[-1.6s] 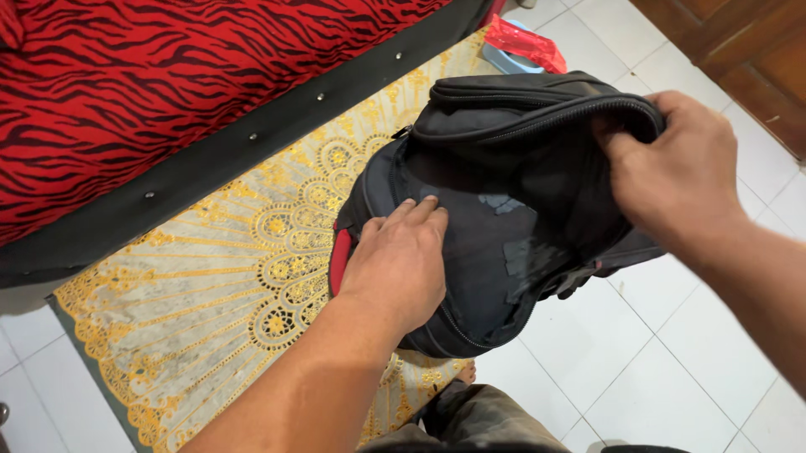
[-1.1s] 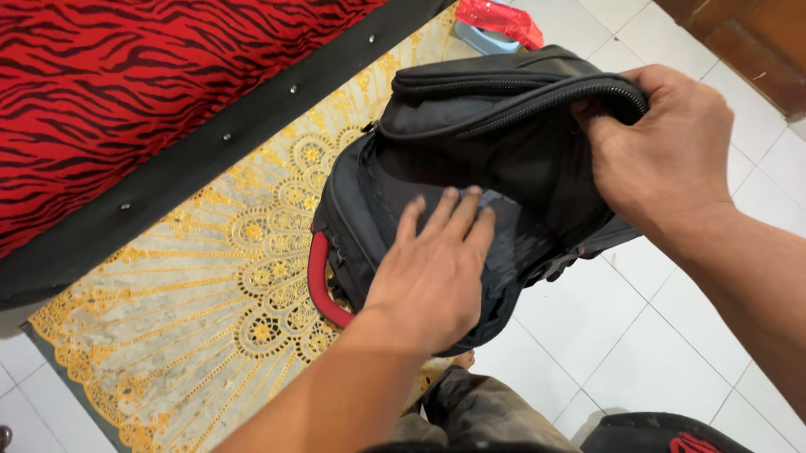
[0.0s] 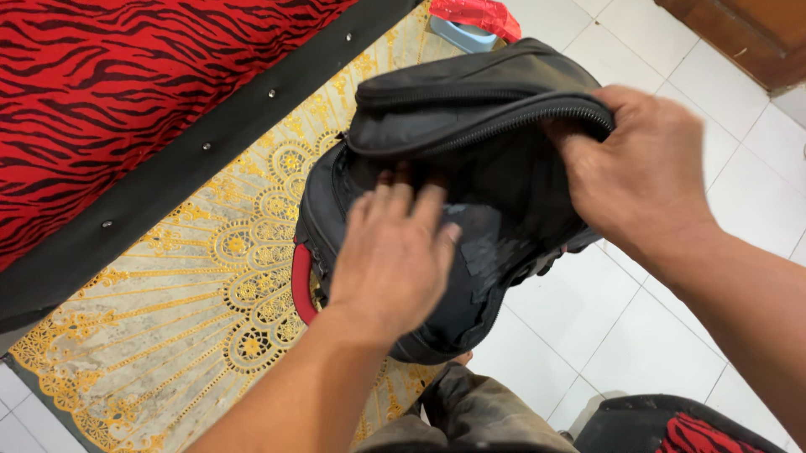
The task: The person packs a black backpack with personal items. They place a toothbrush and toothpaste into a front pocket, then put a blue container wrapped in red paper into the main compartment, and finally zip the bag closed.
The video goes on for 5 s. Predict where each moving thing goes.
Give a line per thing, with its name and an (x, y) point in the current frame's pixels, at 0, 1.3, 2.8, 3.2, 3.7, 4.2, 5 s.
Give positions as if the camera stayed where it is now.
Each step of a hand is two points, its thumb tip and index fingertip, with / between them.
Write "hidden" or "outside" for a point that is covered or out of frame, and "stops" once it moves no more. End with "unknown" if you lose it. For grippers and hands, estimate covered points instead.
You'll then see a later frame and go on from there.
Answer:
black backpack: (453, 189) (447, 198) (466, 187) (479, 195) (507, 206) stops
left hand: (453, 232)/(430, 180) (408, 218)/(380, 163) (455, 284)/(455, 217) (451, 293)/(450, 239) (461, 260)/(453, 258) (501, 240)/(414, 254) (680, 153)/(665, 163)
right hand: (553, 117)/(564, 114) (548, 122)/(551, 151) (511, 266)/(515, 250) (503, 281)/(512, 250) (601, 275)/(580, 280) (725, 259)/(680, 284) (743, 151)/(707, 181)

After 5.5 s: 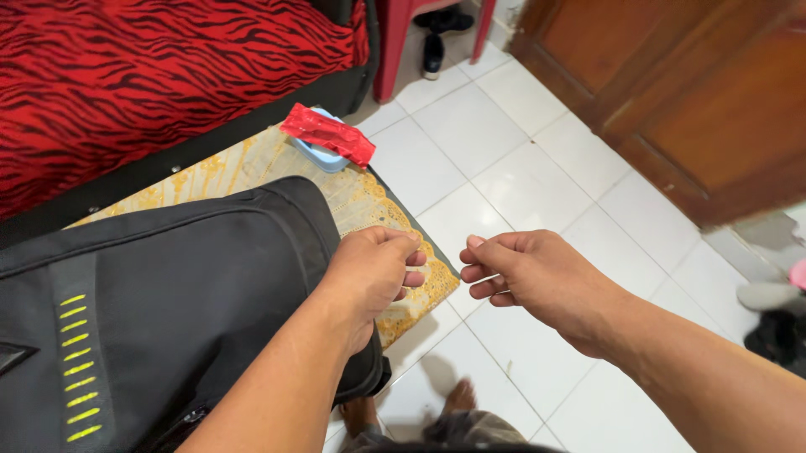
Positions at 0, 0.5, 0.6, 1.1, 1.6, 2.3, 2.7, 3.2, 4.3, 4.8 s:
blue plastic container with soap bars: (322, 148) (322, 148) (322, 148) (322, 148) (322, 148) (322, 148) (340, 126) (335, 111) (451, 101) (507, 123)
red foil wrapping paper: (327, 133) (327, 133) (327, 133) (327, 133) (327, 133) (327, 133) (341, 119) (335, 104) (459, 99) (516, 115)
left hand: (412, 242)/(420, 246) (428, 206)/(433, 214) (428, 202)/(433, 212) (415, 184)/(421, 192) (375, 160)/(383, 172) (330, 180)/(321, 192) (351, 167)/(341, 165) (342, 134)/(318, 156) (441, 127)/(400, 138) (454, 125)/(392, 115)
right hand: (467, 236)/(462, 268) (476, 168)/(474, 198) (472, 163)/(471, 193) (458, 147)/(464, 176) (405, 126)/(414, 151) (355, 133)/(353, 130) (355, 136)/(351, 139) (347, 123)/(360, 120) (462, 95)/(454, 113) (501, 119)/(485, 126)

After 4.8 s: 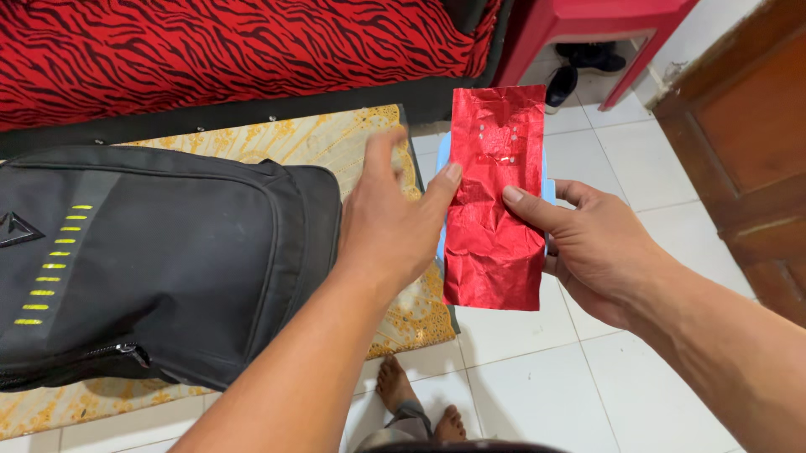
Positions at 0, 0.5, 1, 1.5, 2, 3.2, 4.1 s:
blue plastic container with soap bars: (496, 201) (506, 317) (557, 269) (560, 272) (441, 339) outside outside
red foil wrapping paper: (496, 198) (520, 323) (560, 281) (569, 273) (447, 349) outside outside
left hand: (456, 177)/(403, 142) (521, 225)/(493, 209) (523, 246)/(454, 229) (558, 379)/(487, 247) (376, 423)/(376, 405) outside outside
right hand: (518, 191)/(512, 190) (530, 276)/(527, 255) (594, 265)/(581, 253) (606, 268)/(581, 266) (485, 307)/(470, 298) outside/(32, 244) (15, 182)/(68, 193)

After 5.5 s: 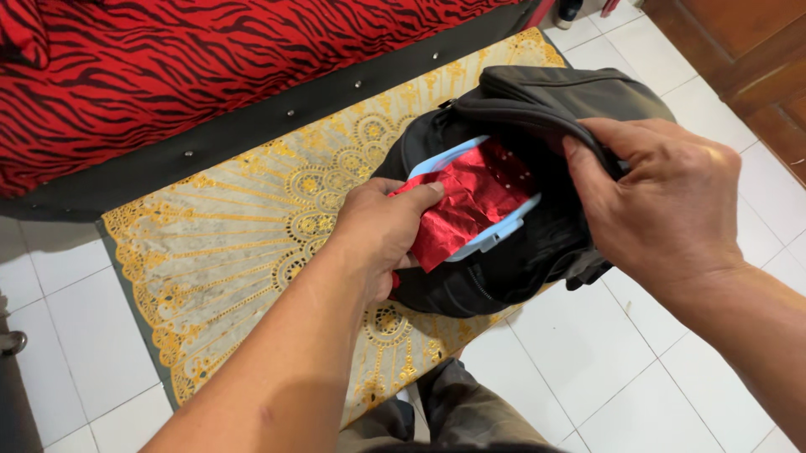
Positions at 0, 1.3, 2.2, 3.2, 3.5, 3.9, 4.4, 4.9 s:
black backpack: (548, 176) (535, 174) (585, 169) stops
blue plastic container with soap bars: (474, 201) (479, 205) (391, 227) (472, 241) (506, 259) (528, 300) (501, 320) (497, 320)
red foil wrapping paper: (466, 201) (497, 239) (386, 224) (337, 196) (337, 276) (355, 304) (355, 331) (353, 319)
left hand: (437, 185)/(425, 194) (494, 219)/(472, 213) (356, 257)/(348, 256) (311, 258)/(347, 264) (327, 299)/(356, 354) (349, 345)/(383, 395) (330, 355)/(374, 426) (333, 343)/(375, 407)
right hand: (566, 144)/(571, 126) (521, 218)/(528, 195) (480, 241)/(474, 238) (570, 225)/(512, 220) (608, 247)/(530, 237) (626, 287)/(542, 268) (591, 275)/(528, 287) (587, 283)/(510, 283)

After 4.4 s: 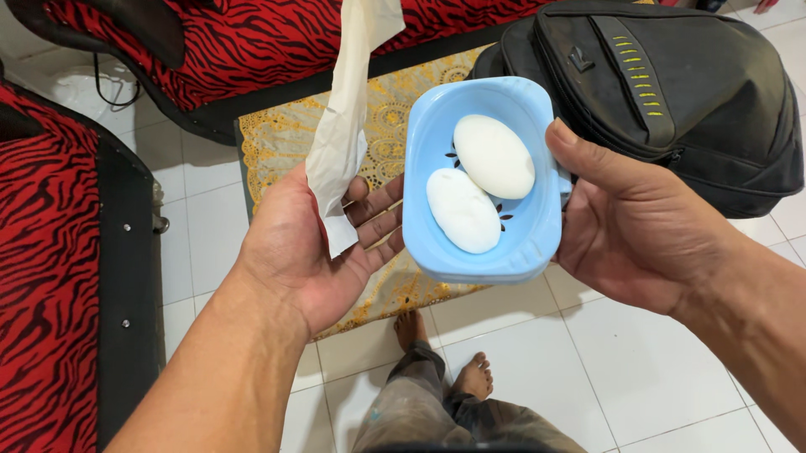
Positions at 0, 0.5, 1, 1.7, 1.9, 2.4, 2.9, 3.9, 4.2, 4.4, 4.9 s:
blue plastic container with soap bars: (485, 180) (482, 181) (513, 166) (504, 187) (516, 184) (539, 199) (525, 186) (545, 190) (536, 191) (532, 212) (545, 194)
red foil wrapping paper: (346, 120) (349, 115) (360, 77) (355, 86) (437, 117) (518, 171) (516, 173) (550, 201) (530, 208) (523, 221) (528, 184)
left hand: (329, 150)/(343, 195) (335, 146)/(349, 188) (353, 117)/(366, 164) (346, 134)/(357, 175) (399, 143)/(422, 160) (454, 158)/(432, 189) (480, 163)/(426, 147) (503, 199)/(478, 192) (501, 203)/(475, 189) (492, 216)/(478, 207) (498, 132)/(488, 172)
right hand: (572, 129)/(520, 158) (564, 132)/(506, 160) (617, 130)/(536, 144) (605, 156)/(538, 156) (607, 160)/(543, 164) (605, 161)/(550, 168) (615, 150)/(552, 159) (674, 108)/(740, 41) (576, 147)/(588, 101) (570, 153)/(565, 136) (617, 124)/(571, 144)

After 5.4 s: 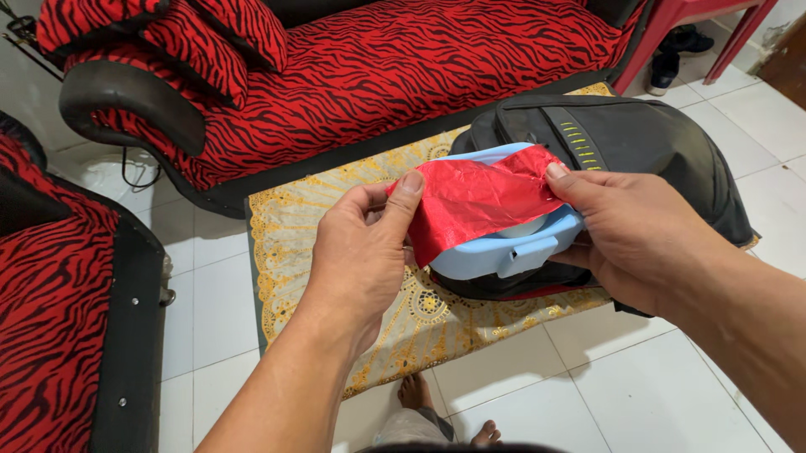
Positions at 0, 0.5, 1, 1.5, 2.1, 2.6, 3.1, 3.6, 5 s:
black backpack: (604, 161) (604, 161) (604, 161) (604, 161) (604, 161) (569, 175) (565, 182) (535, 163) (552, 179)
blue plastic container with soap bars: (501, 220) (484, 231) (458, 227) (401, 218) (388, 207) (406, 206) (463, 184) (489, 178) hidden
red foil wrapping paper: (482, 199) (471, 211) (446, 219) (401, 208) (387, 199) (403, 198) (459, 180) (482, 178) hidden
left hand: (412, 178)/(416, 194) (400, 183)/(395, 210) (403, 209)/(383, 212) (348, 195)/(354, 204) (340, 183)/(346, 193) (366, 192)/(367, 200) (429, 173)/(416, 183) (476, 166)/(459, 174) (474, 171)/(462, 173)
right hand: (558, 163)/(530, 190) (542, 187)/(518, 210) (508, 182)/(492, 201) (467, 180)/(453, 195) (454, 199)/(464, 193) (536, 221)/(563, 198) (588, 155)/(608, 169) (523, 168)/(537, 165) (488, 258)/(496, 223)

